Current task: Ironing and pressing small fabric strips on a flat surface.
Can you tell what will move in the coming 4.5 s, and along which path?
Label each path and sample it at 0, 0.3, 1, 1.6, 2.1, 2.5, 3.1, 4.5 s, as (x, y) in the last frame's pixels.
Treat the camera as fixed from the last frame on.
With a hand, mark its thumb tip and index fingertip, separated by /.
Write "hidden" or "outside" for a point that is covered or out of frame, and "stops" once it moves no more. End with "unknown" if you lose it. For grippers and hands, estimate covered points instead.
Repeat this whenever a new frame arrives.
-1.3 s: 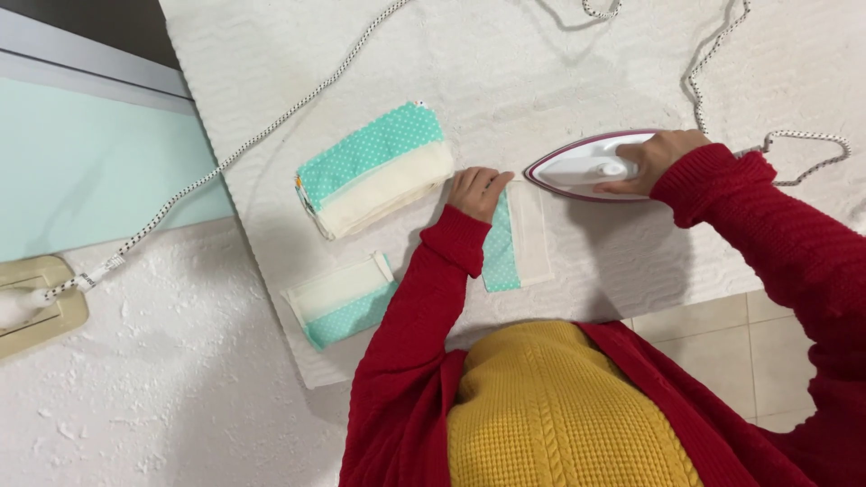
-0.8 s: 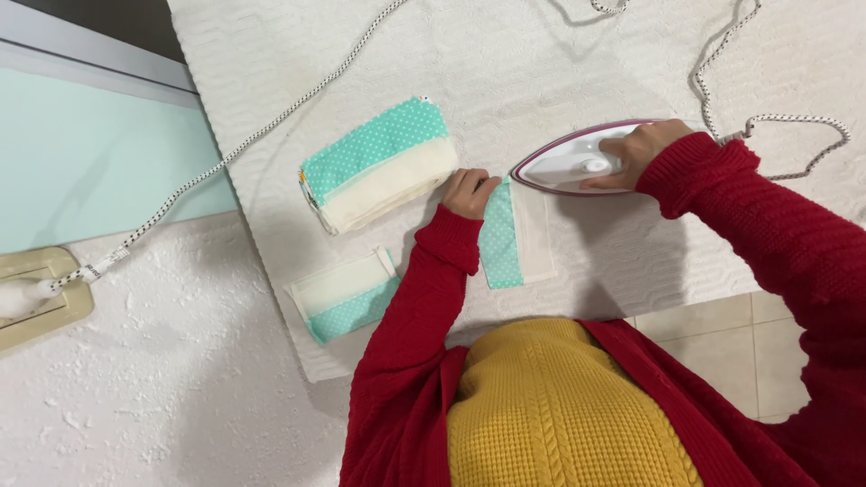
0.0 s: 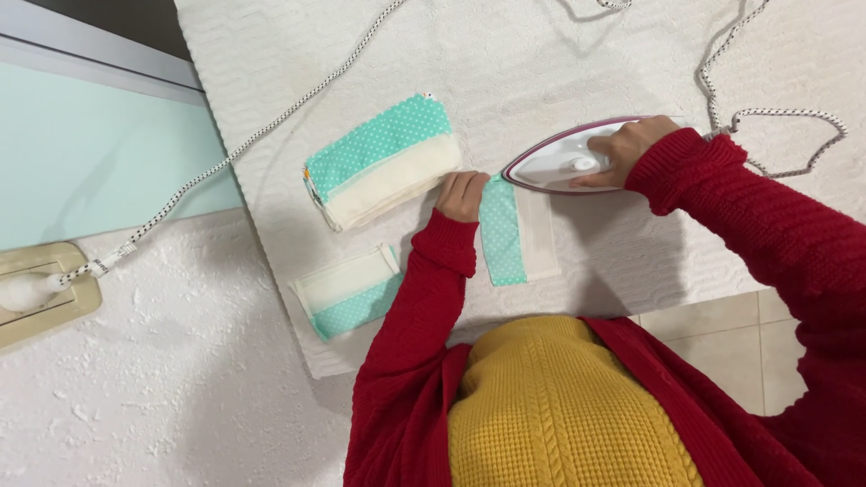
white and maroon clothes iron: (590, 157) (586, 155) (557, 151) (534, 150) (535, 147) (572, 147) (576, 165) (522, 144)
teal dotted and cream fabric strip: (520, 230) (519, 228) (518, 211) stops
left hand: (476, 184)/(484, 177) (473, 185)/(480, 177) (457, 211)/(464, 195) (451, 205)/(456, 191) (455, 201)/(462, 188) (470, 188)/(471, 159) (473, 186)/(468, 156) (438, 192)/(442, 179)
right hand: (575, 186)/(603, 155) (574, 184)/(602, 152) (539, 181)/(559, 142) (512, 171)/(543, 137) (507, 169)/(543, 142) (550, 161)/(590, 136) (561, 158)/(596, 138) (509, 163)/(543, 135)

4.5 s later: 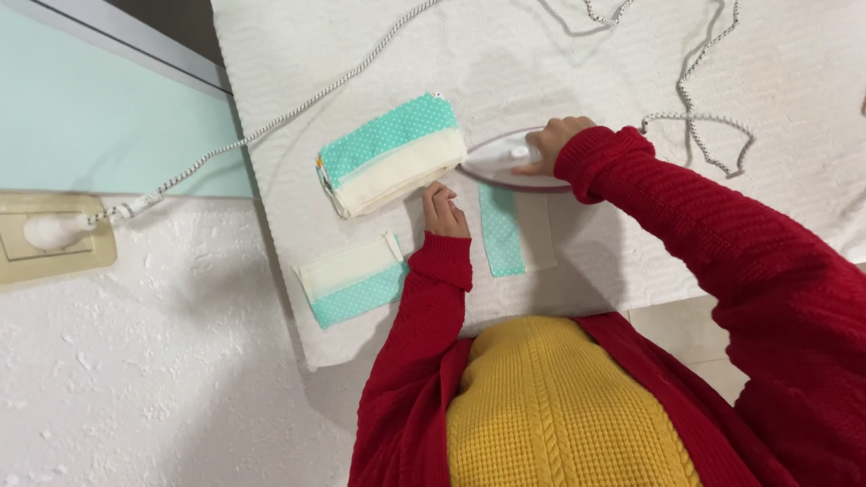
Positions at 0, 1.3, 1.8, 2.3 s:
white and maroon clothes iron: (533, 157) (590, 159) (669, 164) (664, 160)
teal dotted and cream fabric strip: (516, 226) (520, 214) (512, 218) (486, 221)
left hand: (446, 207)/(452, 193) (489, 174)/(499, 165) (508, 171)/(506, 163) (460, 204)/(453, 188)
right hand: (516, 181)/(547, 158) (572, 166)/(601, 143) (642, 154)/(681, 134) (506, 247)/(502, 206)

